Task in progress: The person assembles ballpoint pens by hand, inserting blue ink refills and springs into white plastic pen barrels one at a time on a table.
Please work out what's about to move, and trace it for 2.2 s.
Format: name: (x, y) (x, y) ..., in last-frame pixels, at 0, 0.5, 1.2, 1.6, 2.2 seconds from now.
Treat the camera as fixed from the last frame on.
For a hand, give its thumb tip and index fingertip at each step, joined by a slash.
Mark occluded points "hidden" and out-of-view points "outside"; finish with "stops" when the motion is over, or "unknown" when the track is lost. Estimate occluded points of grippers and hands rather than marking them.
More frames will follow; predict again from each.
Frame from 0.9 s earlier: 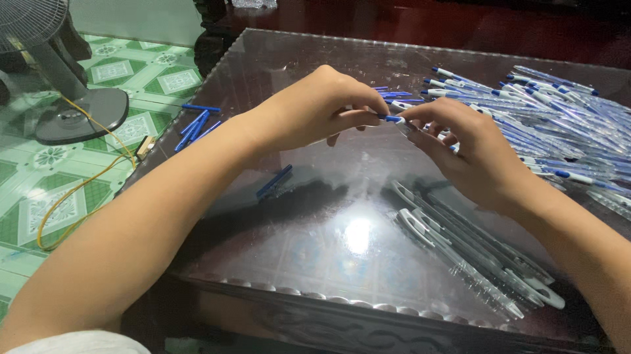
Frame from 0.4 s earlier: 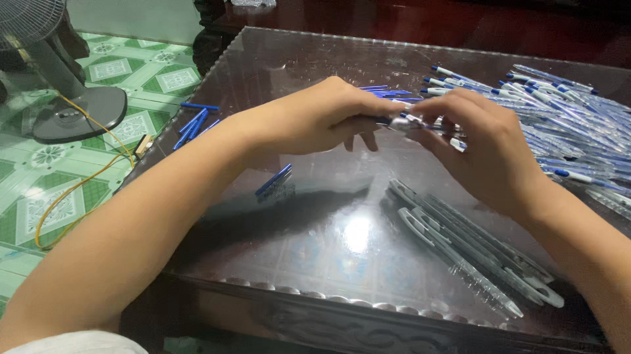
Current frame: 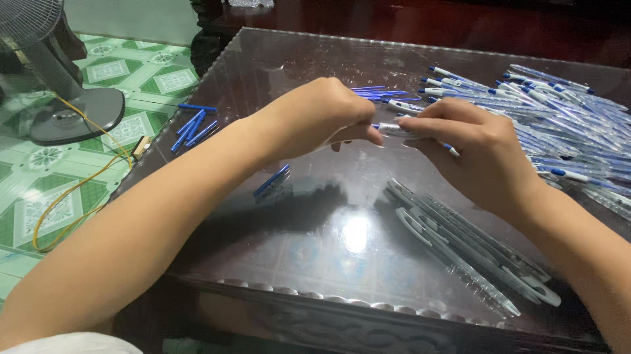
white and blue ballpoint pen: (414, 136) (420, 139) (429, 116) (427, 114) (423, 114)
left hand: (380, 139)/(339, 131) (384, 145)/(354, 130) (402, 94)/(355, 136) (381, 103)/(381, 108) (385, 106)/(376, 118)
right hand: (414, 138)/(400, 124) (418, 151)/(398, 127) (426, 134)/(409, 113) (423, 131)/(415, 107) (424, 129)/(415, 110)

